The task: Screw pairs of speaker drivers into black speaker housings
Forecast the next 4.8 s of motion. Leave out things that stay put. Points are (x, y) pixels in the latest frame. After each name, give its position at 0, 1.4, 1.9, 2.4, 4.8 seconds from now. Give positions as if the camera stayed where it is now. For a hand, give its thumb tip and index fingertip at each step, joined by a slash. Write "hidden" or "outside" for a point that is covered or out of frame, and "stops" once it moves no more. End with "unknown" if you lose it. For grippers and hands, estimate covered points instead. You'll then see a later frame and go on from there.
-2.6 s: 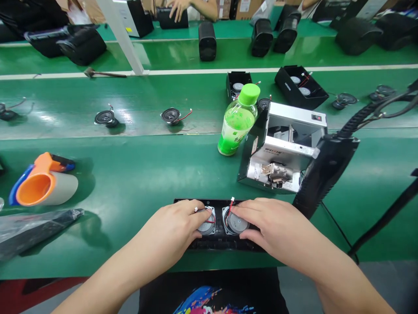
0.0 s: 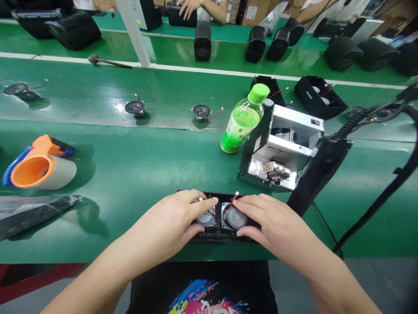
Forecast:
black electric screwdriver: (319, 174) outside outside (415, 201) hidden
left hand: (197, 220)/(217, 203) (233, 226)/(238, 207) (240, 232)/(237, 209) stops

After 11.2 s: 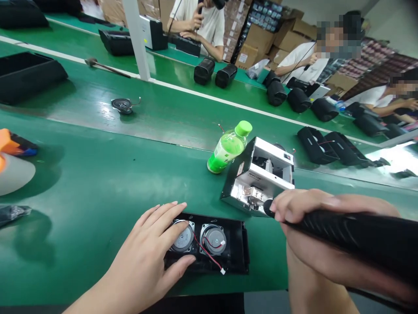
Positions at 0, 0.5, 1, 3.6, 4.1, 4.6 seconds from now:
black electric screwdriver: (353, 234) (363, 207) (281, 308) hidden (253, 206) (240, 201)
left hand: (185, 249)/(189, 227) (177, 244)/(189, 229) (174, 248)/(190, 227) (177, 251)/(186, 228) (174, 251)/(188, 229) (174, 252)/(187, 232)
right hand: outside/(328, 205) outside/(337, 167) outside unknown

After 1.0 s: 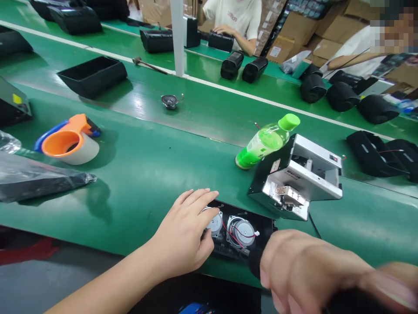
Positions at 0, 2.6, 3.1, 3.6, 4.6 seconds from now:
black electric screwdriver: (340, 298) hidden (319, 191) (302, 186) (334, 217)

